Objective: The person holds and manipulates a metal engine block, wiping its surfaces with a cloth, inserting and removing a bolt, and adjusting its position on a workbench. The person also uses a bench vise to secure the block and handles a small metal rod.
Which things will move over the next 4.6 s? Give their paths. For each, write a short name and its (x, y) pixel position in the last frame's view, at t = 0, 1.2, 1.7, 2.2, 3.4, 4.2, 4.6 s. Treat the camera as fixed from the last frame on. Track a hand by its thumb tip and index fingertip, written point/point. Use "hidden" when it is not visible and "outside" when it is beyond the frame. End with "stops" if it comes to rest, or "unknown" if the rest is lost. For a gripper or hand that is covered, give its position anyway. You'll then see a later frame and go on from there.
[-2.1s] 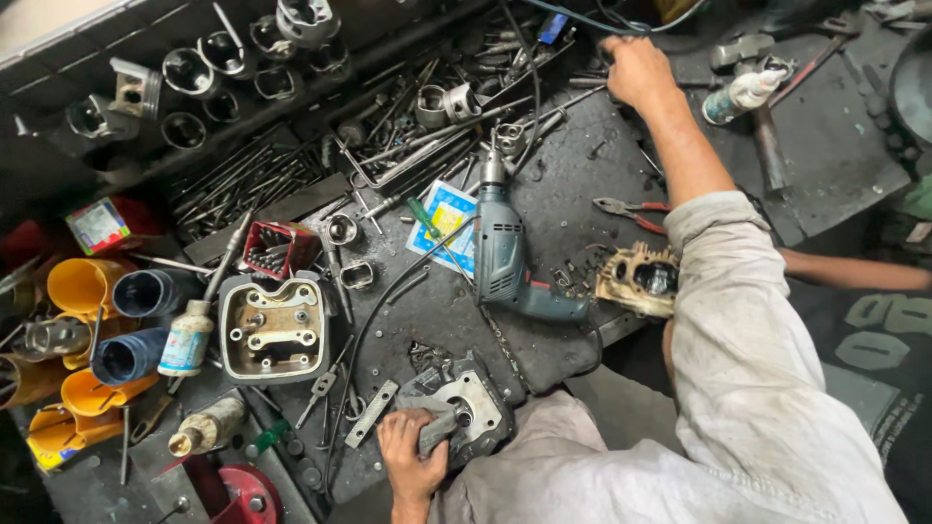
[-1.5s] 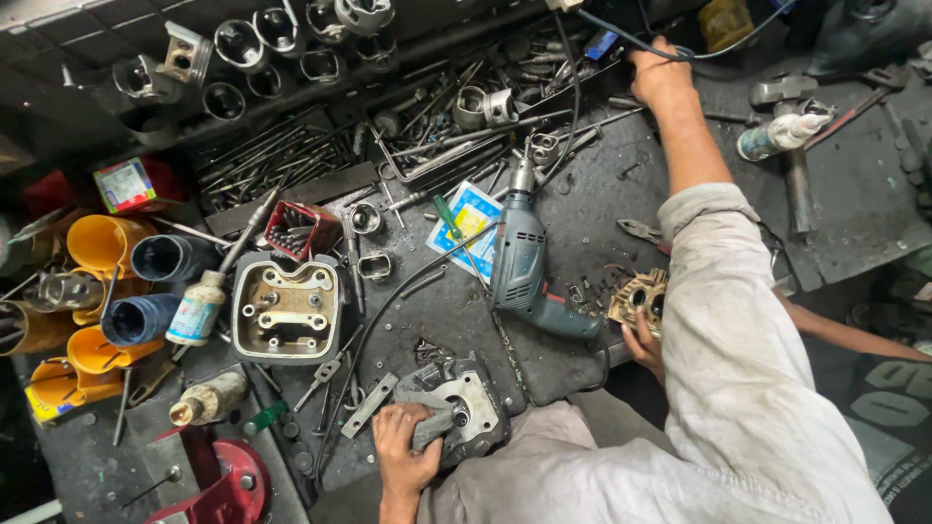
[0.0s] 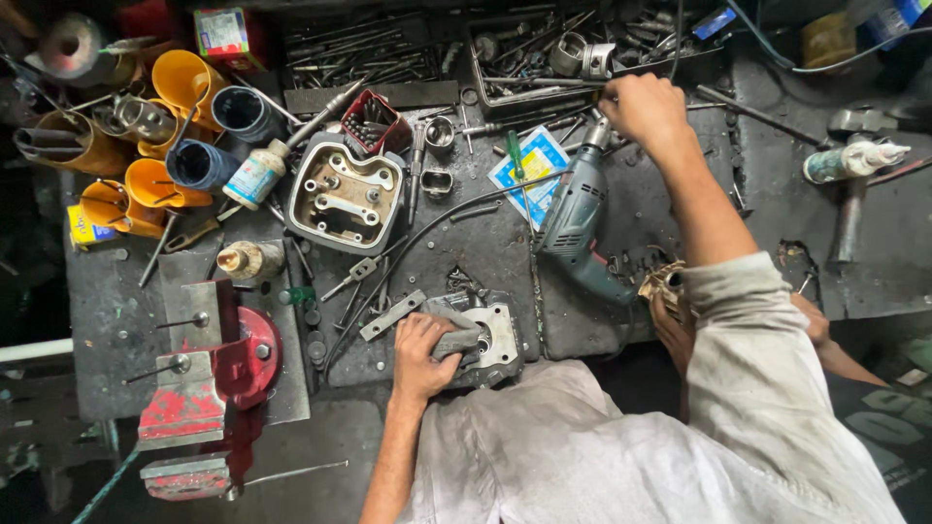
grey cloth rag: (456, 333) (384, 375) (351, 426) outside (64, 396) outside outside
silver metal engine block: (485, 338) (459, 337) stops
metal engine valve: hidden hidden hidden hidden hidden (22, 493) outside
left hand: (455, 351)/(451, 329) (388, 401)/(372, 347) (359, 424)/(352, 406) (338, 499)/(318, 486) (119, 418)/(97, 392) (27, 476)/(12, 461) outside
right hand: (603, 106)/(608, 94) (467, 396)/(422, 327) (409, 476)/(358, 433) outside (271, 281)/(263, 271) (207, 316)/(200, 310) (190, 331)/(172, 325)

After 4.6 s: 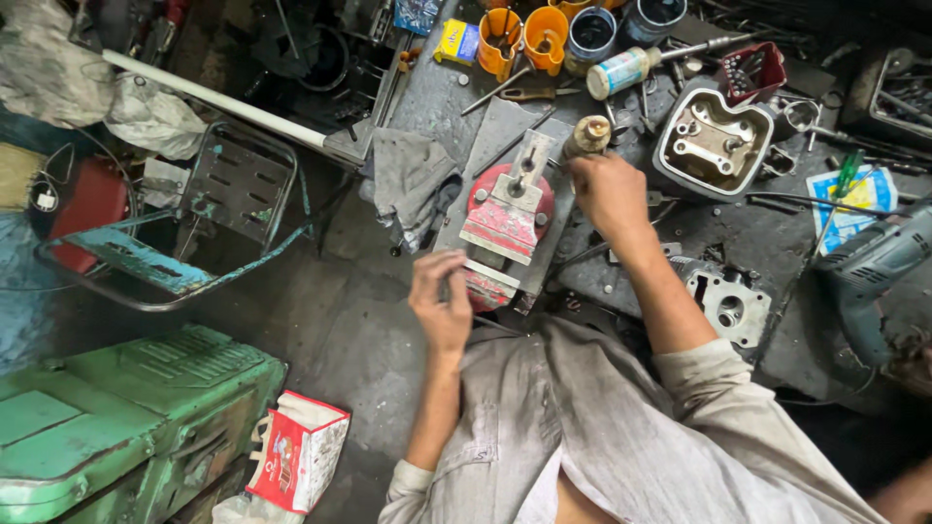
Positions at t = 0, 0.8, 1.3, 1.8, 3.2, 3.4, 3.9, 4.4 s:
metal engine valve: (444, 288) (475, 287) (484, 293) (469, 309) (682, 497) (763, 494) (699, 433) (582, 425)
thin small metal rod: hidden hidden hidden hidden (625, 352) (623, 367) (618, 408) hidden
left hand: (456, 267)/(458, 259) (489, 269)/(493, 271) (497, 275)/(502, 272) (478, 290)/(479, 295) (686, 487)/(667, 472) (771, 486)/(740, 465) (694, 419)/(699, 423) (604, 457)/(564, 426)
right hand: (582, 180)/(568, 167) (613, 219)/(618, 210) (565, 307)/(547, 269) (591, 297)/(582, 283) (633, 360)/(627, 356) (620, 334)/(618, 332) (609, 398)/(610, 391) (597, 392)/(594, 390)

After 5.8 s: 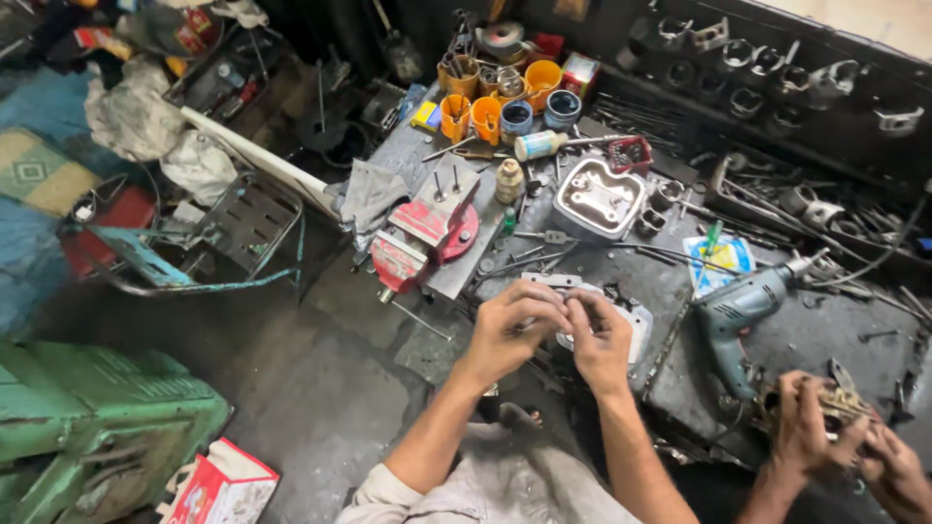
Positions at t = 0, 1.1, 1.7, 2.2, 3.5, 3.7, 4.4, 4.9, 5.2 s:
metal engine valve: (561, 309) (394, 193) (396, 193) (391, 207) (606, 131) (605, 132) (604, 156) (605, 155) (607, 165)
left hand: (554, 318)/(555, 315) (403, 201)/(397, 193) (403, 201)/(399, 195) (400, 209)/(396, 196) (600, 148)/(592, 135) (600, 151)/(589, 136) (603, 166)/(583, 151) (602, 169)/(579, 154) (604, 174)/(583, 163)
right hand: (570, 305)/(567, 298) (509, 116)/(514, 96) (510, 120)/(509, 115) (487, 84)/(491, 81) (607, 213)/(630, 153) (589, 209)/(634, 150) (666, 233)/(648, 167) (586, 227)/(601, 170) (601, 236)/(645, 174)

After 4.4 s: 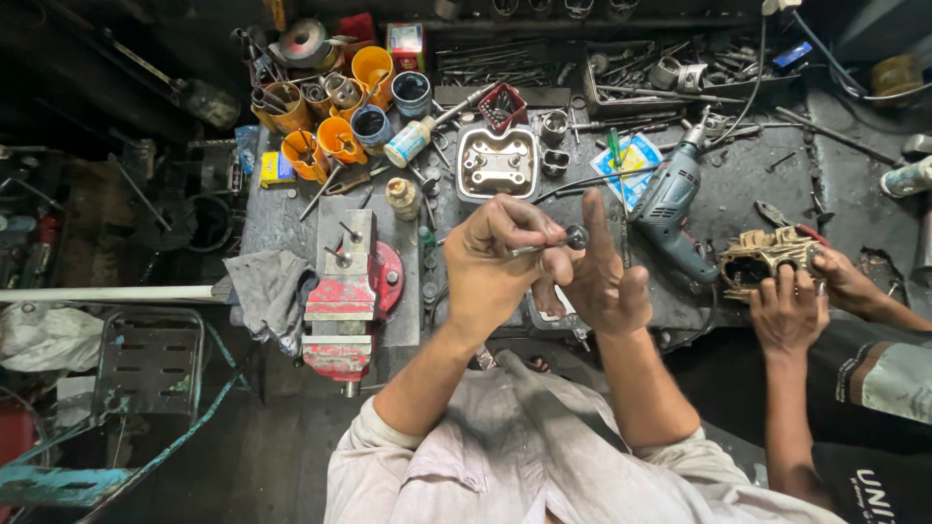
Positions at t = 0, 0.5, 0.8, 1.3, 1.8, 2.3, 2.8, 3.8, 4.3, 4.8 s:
silver metal engine block: (555, 307) (555, 307) (555, 307) (555, 307) (555, 307) (555, 307) (579, 299) (555, 323) stops
metal engine valve: (556, 242) (557, 240) (564, 249) (571, 253) (574, 246) (606, 256) (627, 291) (598, 313) stops
left hand: (560, 252)/(531, 247) (561, 258)/(528, 251) (566, 261)/(536, 257) (572, 259)/(547, 256) (577, 268)/(553, 262) (591, 306)/(594, 306) (565, 354)/(581, 268) (553, 382)/(551, 349) (567, 383)/(545, 372) (566, 396)/(564, 371)
right hand: (652, 278)/(591, 201) (554, 276)/(551, 237) (584, 297)/(588, 203) (627, 315)/(613, 227) (573, 266)/(587, 240) (620, 259)/(627, 245) (639, 285)/(666, 264) (609, 311)/(623, 297) (615, 312)/(629, 300) (606, 311)/(618, 298)

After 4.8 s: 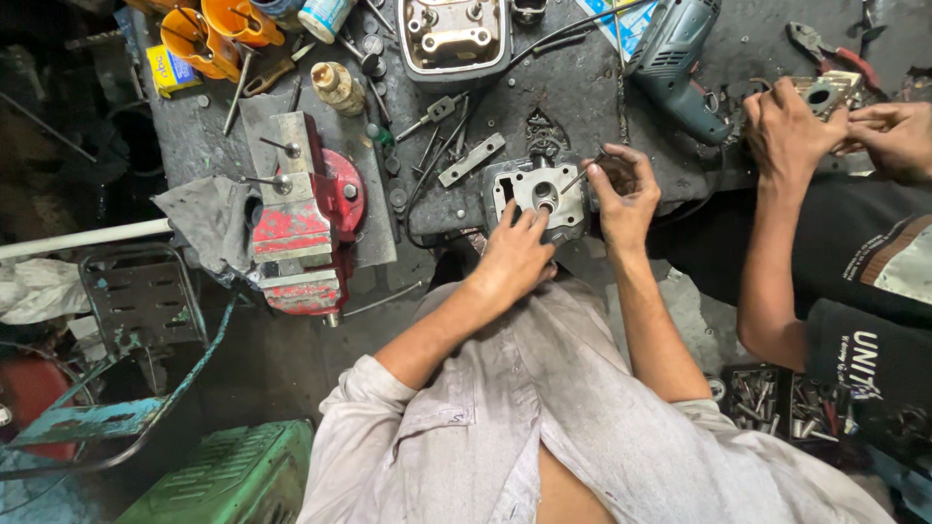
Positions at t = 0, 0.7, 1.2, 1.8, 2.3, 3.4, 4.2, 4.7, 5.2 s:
silver metal engine block: (536, 196) (530, 203) (537, 198) (536, 194) (531, 194) (538, 180) (538, 180) (531, 180) (522, 165)
metal engine valve: (581, 175) (549, 198) (546, 195) hidden hidden hidden hidden hidden hidden
left hand: (551, 275)/(547, 248) (490, 224)/(494, 207) (521, 261)/(506, 172) (518, 251)/(508, 168) (516, 253)/(508, 179) (436, 228)/(434, 209) (475, 220)/(479, 203) (524, 250)/(540, 192) (522, 232)/(540, 186)
right hand: (591, 170)/(606, 151) (552, 195)/(555, 177) (573, 209)/(547, 184) (569, 225)/(542, 193) (587, 212)/(579, 193) (477, 171)/(460, 159) (569, 19)/(580, 8) (597, 250)/(583, 246) (538, 184)/(520, 196)

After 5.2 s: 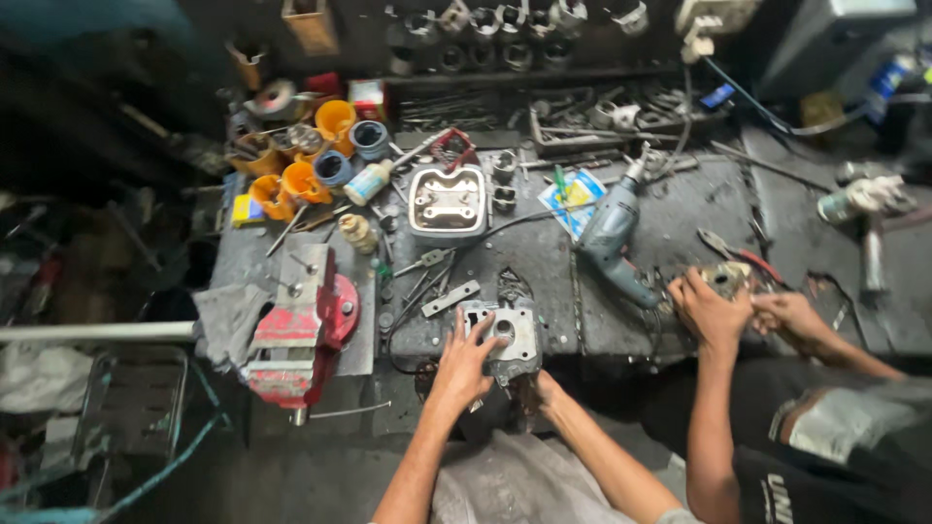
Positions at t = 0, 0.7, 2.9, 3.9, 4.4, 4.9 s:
silver metal engine block: (499, 336) (504, 331) (498, 339) (489, 349) (481, 355) (467, 359)
left hand: (488, 382)/(504, 343) (485, 382)/(506, 345) (503, 351)/(522, 287) (498, 359)/(515, 298) (491, 366)/(515, 306) (491, 362)/(509, 308)
right hand: (511, 354)/(496, 363) (508, 356)/(496, 350) (538, 341)/(540, 328) (481, 373)/(490, 358) (484, 387)/(485, 387) (472, 392)/(472, 386)

